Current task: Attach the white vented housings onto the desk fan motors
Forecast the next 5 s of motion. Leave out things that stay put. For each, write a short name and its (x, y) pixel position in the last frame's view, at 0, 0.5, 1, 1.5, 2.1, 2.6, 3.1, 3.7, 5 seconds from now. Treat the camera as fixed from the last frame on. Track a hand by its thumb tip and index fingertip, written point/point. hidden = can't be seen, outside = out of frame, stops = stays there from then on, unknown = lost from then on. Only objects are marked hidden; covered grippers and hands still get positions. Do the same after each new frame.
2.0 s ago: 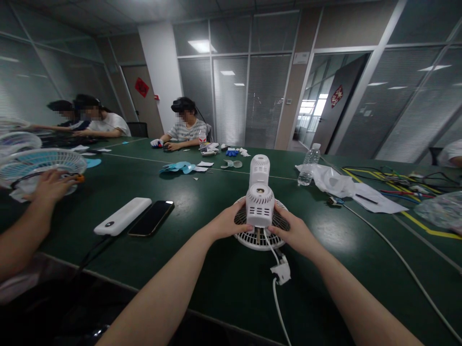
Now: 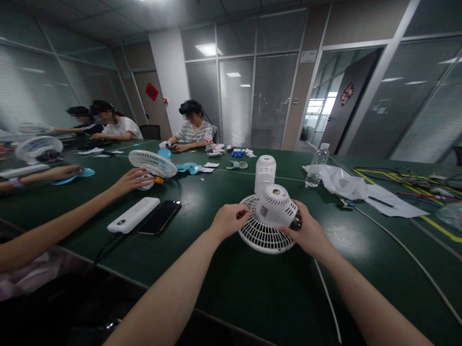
white desk fan with motor and round grille: (266, 226) (261, 238) (262, 238) (267, 230) (269, 230) (267, 230) (266, 229) (266, 228) (403, 290)
white vented housing with label: (276, 207) (269, 211) (269, 210) (277, 210) (267, 209) (267, 209) (272, 209) (272, 210) (436, 271)
left hand: (251, 214)/(251, 216) (257, 224)/(256, 197) (258, 227)/(255, 198) (257, 224)/(251, 210) (251, 216)/(255, 208) (247, 211)/(254, 207) (248, 211)/(247, 214) (246, 211)/(248, 214) (235, 206)/(236, 209)
right hand: (283, 225)/(289, 201) (280, 231)/(284, 199) (281, 229)/(285, 200) (284, 232)/(290, 206) (298, 223)/(286, 216) (290, 225)/(283, 221) (272, 229)/(287, 200) (271, 231)/(287, 198) (432, 301)/outside

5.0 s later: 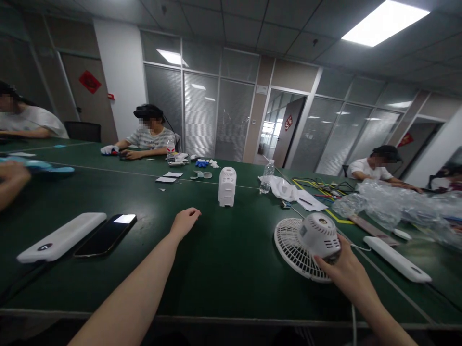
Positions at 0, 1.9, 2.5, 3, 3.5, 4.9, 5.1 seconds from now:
white desk fan with motor and round grille: (305, 250) (310, 245) (310, 245) (246, 234) (223, 223) stops
white vented housing with label: (320, 235) (282, 206) (286, 207) stops
white vented housing: (227, 181) (227, 181) (227, 181) (227, 181) (227, 181) (248, 178) (256, 191)
left hand: (199, 212)/(201, 215) (199, 211)/(201, 214) (200, 212)/(202, 215) (207, 214)/(208, 214) (212, 215)/(210, 206) (213, 221)/(216, 206) (215, 221)/(217, 206)
right hand: (317, 252)/(335, 233) (274, 209)/(280, 203) unknown

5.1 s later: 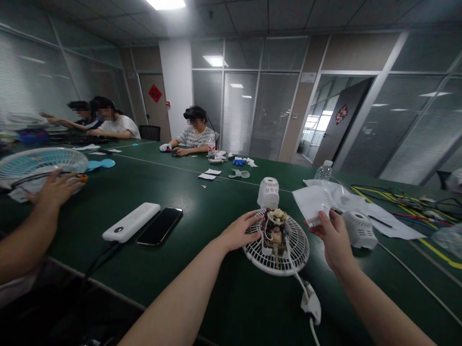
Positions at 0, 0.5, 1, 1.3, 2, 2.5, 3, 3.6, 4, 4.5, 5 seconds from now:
white desk fan with motor and round grille: (276, 240) (287, 250) (287, 250) (287, 250) (284, 250) stops
white vented housing: (313, 204) (295, 211) (282, 212) (282, 215) (281, 216) (281, 219) (281, 220) (280, 223) stops
left hand: (261, 235)/(263, 216) (274, 235)/(276, 209) (264, 223)/(266, 206) (266, 224)/(267, 209) (268, 228)/(267, 210) (271, 240)/(268, 210) (272, 243)/(268, 210) (272, 249)/(269, 212) (272, 250)/(268, 212) (271, 250)/(267, 212) (270, 248)/(265, 208)
right hand: (319, 211)/(322, 207) (303, 225)/(313, 215) (301, 232)/(298, 213) (298, 235)/(295, 216) (294, 241)/(297, 215) (296, 243)/(298, 215) (289, 250)/(297, 215) (292, 249)/(296, 217) (290, 251)/(295, 218) (291, 252)/(292, 220) (290, 249)/(293, 216)

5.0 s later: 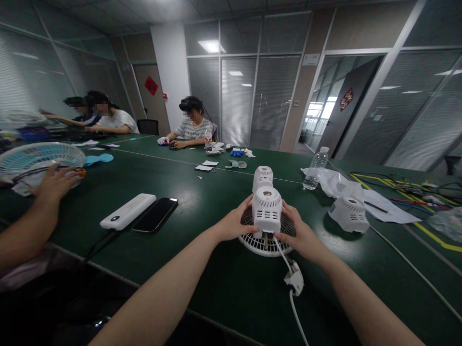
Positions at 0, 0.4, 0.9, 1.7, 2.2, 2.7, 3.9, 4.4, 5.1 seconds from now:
white desk fan with motor and round grille: (267, 235) (268, 235) (268, 235) (268, 231) (266, 231) (262, 236) (260, 236) (265, 225) (267, 228)
white vented housing: (267, 209) (268, 210) (268, 210) (277, 213) (276, 207) (270, 210) (269, 211) (275, 206) (269, 207)
left hand: (257, 231)/(254, 195) (258, 234)/(256, 197) (259, 234)/(256, 198) (252, 224)/(253, 214) (253, 219)/(251, 221) (259, 229)/(255, 195) (257, 226)/(258, 201) (258, 225)/(255, 216) (252, 218)/(252, 208)
right hand: (277, 232)/(281, 201) (279, 232)/(282, 201) (279, 233)/(283, 198) (290, 221)/(290, 205) (282, 225)/(290, 198) (278, 230)/(284, 199) (280, 234)/(283, 202) (278, 230)/(289, 201) (291, 229)/(280, 226)

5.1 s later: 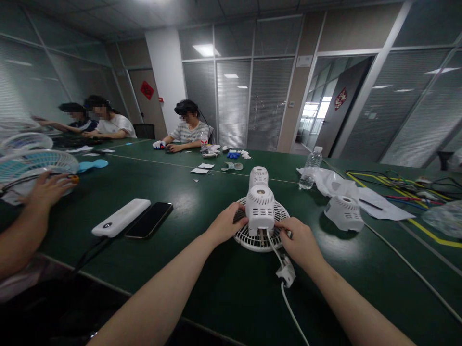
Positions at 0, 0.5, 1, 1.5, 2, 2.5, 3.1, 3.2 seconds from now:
white desk fan with motor and round grille: (261, 230) (261, 231) (260, 234) (258, 233) (256, 229) (255, 233) (368, 284) (389, 291)
white vented housing: (260, 207) (260, 207) (260, 207) (265, 213) (264, 213) (268, 220) (421, 284) (450, 294)
left hand: (246, 220)/(246, 210) (246, 219)/(246, 212) (242, 213)/(243, 209) (242, 212)/(242, 208) (230, 206)/(231, 208) (225, 210)/(228, 209) stops
right hand: (284, 230)/(273, 227) (284, 230)/(273, 228) (284, 228)/(276, 225) (262, 236)/(278, 204) (265, 233)/(280, 203) (271, 242)/(287, 210) (415, 310)/(461, 279) (443, 322)/outside

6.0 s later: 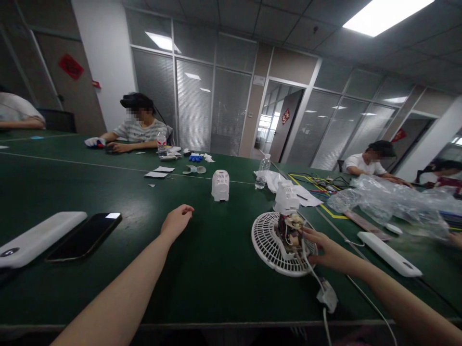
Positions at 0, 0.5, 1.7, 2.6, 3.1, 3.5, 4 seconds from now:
white desk fan with motor and round grille: (284, 241) (227, 225) (221, 220) (223, 220) (229, 221) (231, 225) (231, 225)
white vented housing: (220, 184) (220, 184) (220, 181) (236, 171) (243, 190) (239, 197) (231, 201)
left hand: (191, 212)/(193, 210) (206, 219)/(208, 209) (207, 229)/(209, 204) (208, 230)/(209, 205) (214, 240)/(215, 205) (229, 207)/(226, 188) (225, 215)/(222, 194)
right hand: (309, 257)/(297, 230) (242, 237)/(238, 213) (219, 183)/(228, 181) (234, 176)/(240, 176) (250, 199)/(249, 198) (241, 209)/(249, 198) (239, 213)/(243, 197)

